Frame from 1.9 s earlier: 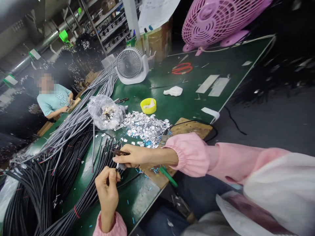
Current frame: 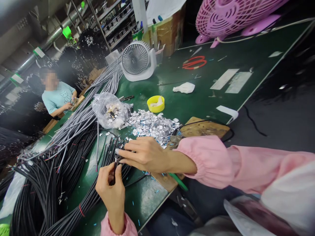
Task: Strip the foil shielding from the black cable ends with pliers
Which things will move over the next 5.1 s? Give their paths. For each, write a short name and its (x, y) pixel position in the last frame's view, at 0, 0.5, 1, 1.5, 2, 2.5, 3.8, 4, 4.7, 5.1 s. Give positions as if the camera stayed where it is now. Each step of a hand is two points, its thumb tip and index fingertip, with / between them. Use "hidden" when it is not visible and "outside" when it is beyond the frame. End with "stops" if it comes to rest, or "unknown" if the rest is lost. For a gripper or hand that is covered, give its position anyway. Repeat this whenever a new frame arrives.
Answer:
small cutting pliers: hidden hidden hidden hidden (129, 158) (139, 173) hidden (125, 146) (128, 138) (128, 150)
black cable: (114, 169) (115, 168) (116, 169) (116, 169) (116, 170) (130, 175) (122, 180) (114, 169) (126, 166) (117, 162)
left hand: (116, 165)/(117, 165) (113, 166)/(119, 168) (113, 166)/(120, 178) (113, 167)/(121, 174) (114, 169)/(121, 170) (129, 173)/(137, 176) (123, 176)/(128, 181) (116, 170)/(122, 168) (128, 166)/(133, 172) (118, 160)/(122, 162)
right hand: (119, 159)/(121, 153) (120, 161)/(121, 155) (123, 159)/(123, 159) (122, 160)/(123, 159) (123, 160)/(118, 154) (140, 172)/(142, 174) unknown

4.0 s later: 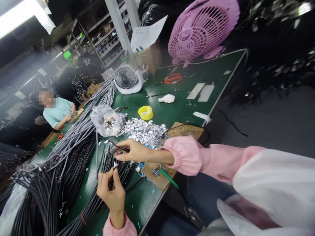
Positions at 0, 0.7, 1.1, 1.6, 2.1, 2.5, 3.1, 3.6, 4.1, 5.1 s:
small cutting pliers: (122, 149) (124, 144) (125, 153) (126, 157) (122, 153) (126, 162) (126, 161) (127, 159) (129, 160) (121, 153)
black cable: (113, 171) (124, 169) (116, 166) (117, 168) (117, 173) (114, 173) (111, 174) (112, 173) (113, 172) (117, 173)
left hand: (115, 172)/(121, 171) (126, 169)/(131, 175) (116, 164)/(120, 166) (119, 165)/(121, 170) (120, 169)/(121, 177) (114, 172)/(117, 173) (113, 174)/(114, 176) (114, 172)/(115, 173) (111, 169)/(119, 178) (117, 169)/(120, 178)
right hand: (116, 161)/(112, 158) (119, 156)/(114, 152) (121, 157)/(117, 158) (124, 159)/(122, 163) (121, 164)/(124, 165) (116, 169)/(127, 172) (115, 163)/(113, 168) (116, 161)/(113, 166) (117, 162)/(116, 165) (115, 165)/(125, 164)

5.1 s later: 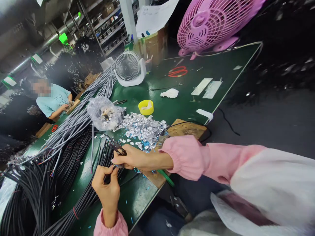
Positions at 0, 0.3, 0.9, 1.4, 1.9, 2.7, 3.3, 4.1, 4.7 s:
small cutting pliers: (119, 149) (119, 148) (120, 153) (122, 165) (131, 127) (122, 160) (122, 150) (124, 158) (125, 157)
left hand: (113, 167)/(116, 176) (116, 168)/(117, 176) (116, 170)/(118, 178) (114, 168)/(118, 175) (111, 169)/(113, 176) (113, 165)/(117, 172) (113, 166)/(119, 175) (111, 166)/(113, 167) (110, 167)/(115, 165)
right hand: (112, 163)/(122, 162) (110, 154)/(122, 157) (112, 167)/(121, 168) (120, 162)/(117, 165) (115, 135)/(122, 142) (119, 160)/(117, 161) (115, 160)/(114, 162) (115, 163)/(114, 167) (116, 161)/(116, 165)

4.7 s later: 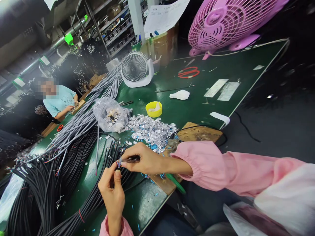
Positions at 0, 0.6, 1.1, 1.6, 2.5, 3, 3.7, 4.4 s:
small cutting pliers: (131, 159) (131, 168) (133, 170) (131, 172) (131, 159) (131, 173) (132, 173) (130, 158)
black cable: (117, 170) (118, 170) (119, 171) (118, 172) (117, 171) (118, 170) (121, 175) (121, 173)
left hand: (116, 169)/(121, 167) (116, 169)/(120, 164) (119, 169)/(124, 168) (119, 168)/(126, 170) (117, 168)/(120, 180) (118, 167)/(123, 180) (122, 169)/(125, 178) (123, 170)/(124, 170)
right hand: (122, 164)/(122, 167) (124, 163)/(125, 166) (125, 165)/(124, 166) (128, 163)/(122, 165) (121, 164)/(120, 165) (125, 165)/(126, 168) (125, 171)/(126, 173) (119, 163)/(123, 167)

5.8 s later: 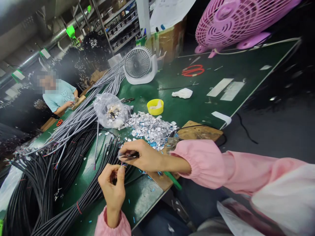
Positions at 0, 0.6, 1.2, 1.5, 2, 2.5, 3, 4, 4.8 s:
small cutting pliers: (129, 155) (128, 156) (129, 156) (128, 155) (126, 159) (127, 155) (127, 160) (128, 162) (127, 158)
left hand: (120, 166)/(124, 175) (121, 166)/(125, 181) (115, 163)/(120, 177) (117, 164)/(123, 171) (119, 165)/(125, 171) (118, 166)/(125, 167) (120, 166)/(123, 167) (119, 165)/(125, 175) (122, 166)/(125, 169)
right hand: (120, 158)/(121, 161) (116, 165)/(128, 169) (119, 161)/(123, 164) (120, 158)/(120, 161) (121, 162)/(119, 159) (116, 162)/(119, 163) (122, 169)/(129, 168) (122, 153)/(127, 159) (119, 162)/(124, 163)

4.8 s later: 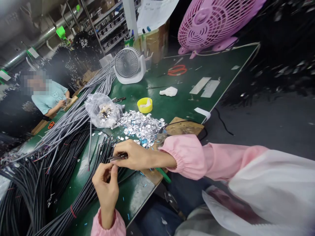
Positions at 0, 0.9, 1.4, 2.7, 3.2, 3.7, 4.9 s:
small cutting pliers: (120, 157) (123, 164) (121, 157) (123, 163) stops
left hand: (115, 165)/(118, 168) (111, 164)/(117, 171) (109, 164)/(113, 179) (115, 167)/(118, 182) (111, 166)/(113, 177) (113, 164)/(115, 176) (107, 164)/(112, 174)
right hand: (111, 162)/(117, 162) (116, 159)/(117, 161) (114, 158)/(110, 162) (118, 166)/(118, 168) (115, 167)/(114, 166) (116, 164)/(117, 167) (118, 168)/(116, 170)

